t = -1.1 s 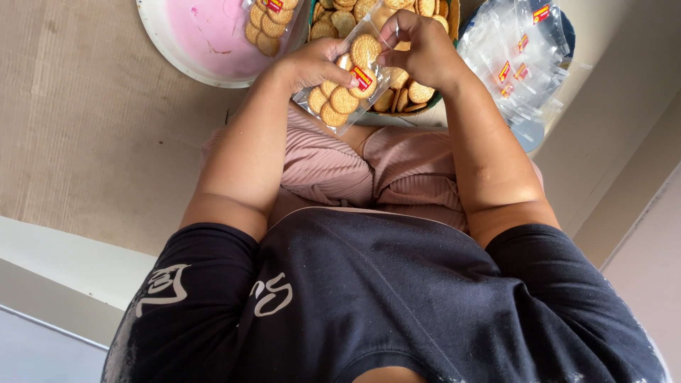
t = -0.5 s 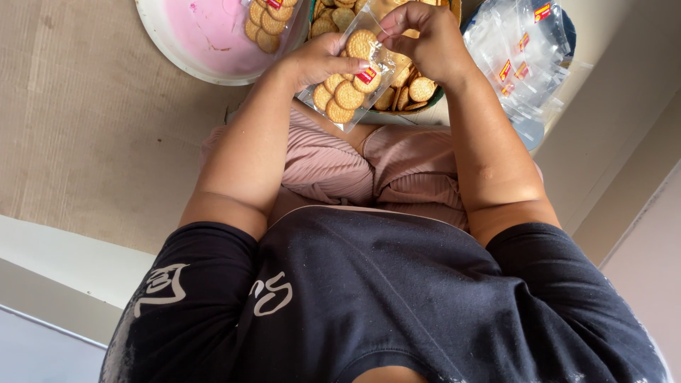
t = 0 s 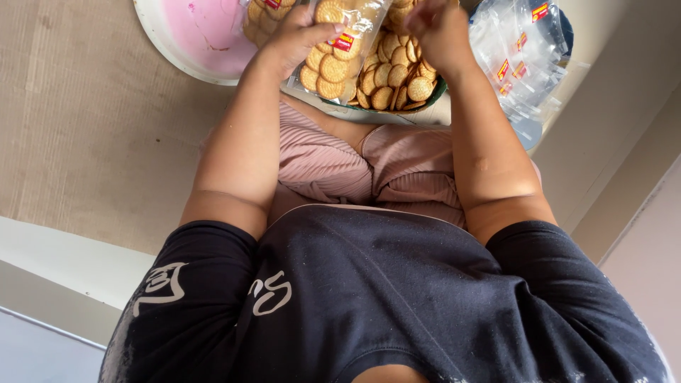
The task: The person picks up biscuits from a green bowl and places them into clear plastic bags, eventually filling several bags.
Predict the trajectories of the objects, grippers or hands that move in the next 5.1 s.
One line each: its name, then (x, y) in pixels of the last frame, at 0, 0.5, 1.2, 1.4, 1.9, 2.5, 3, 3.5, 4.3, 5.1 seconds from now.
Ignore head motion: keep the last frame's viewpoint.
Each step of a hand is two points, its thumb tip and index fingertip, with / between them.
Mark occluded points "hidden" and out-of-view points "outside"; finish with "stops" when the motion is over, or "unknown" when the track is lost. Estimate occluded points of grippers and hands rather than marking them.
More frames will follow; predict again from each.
clear plastic bag of biscuits with red label: (335, 51) (336, 53) (340, 64) (340, 67) (340, 79) (342, 69) (341, 69) (343, 75) (355, 73) (366, 73)
round golden biscuit: hidden hidden (390, 7) (386, 30) (378, 63) (372, 39) (368, 58) (367, 60) hidden hidden
left hand: (339, 31)/(342, 15) (344, 32)/(345, 17) (353, 57)/(354, 47) (354, 61)/(357, 47) (354, 76)/(359, 62) (351, 63)/(357, 37) (353, 65)/(360, 37) (359, 64)/(359, 47) (358, 40)/(357, 37) (355, 40)/(353, 42)
right hand: (413, 24)/(407, 21) (400, 78)/(410, 58) (410, 2)/outside (395, 23)/(387, 16) (388, 68)/(374, 56) (380, 35)/(380, 22) (380, 51)/(381, 42) (377, 53)/(375, 45) (368, 37)/(371, 45) (371, 33)/(373, 34)

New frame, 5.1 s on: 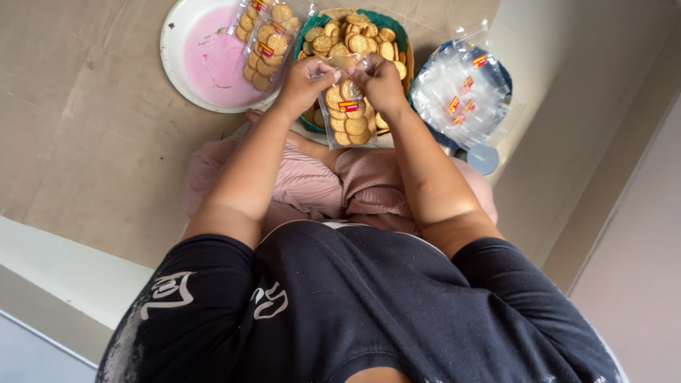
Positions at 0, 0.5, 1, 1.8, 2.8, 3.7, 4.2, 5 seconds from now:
clear plastic bag of biscuits with red label: (348, 106) (354, 107) (338, 117) (339, 123) (335, 115) (231, 35) (233, 38) (230, 30)
left hand: (337, 77)/(335, 79) (333, 80)/(327, 82) (331, 82)/(329, 81) (343, 96)/(336, 87) (334, 79)/(332, 77) (209, 34)/(201, 17) (213, 45)/(213, 26) (235, 63)/(194, 21)
right hand: (352, 71)/(354, 72) (356, 61)/(358, 69) (352, 73)/(345, 74) (363, 93)/(361, 96) (355, 83)/(358, 89) (334, 163)/(326, 157) (334, 165)/(327, 160) (336, 159)/(330, 154)

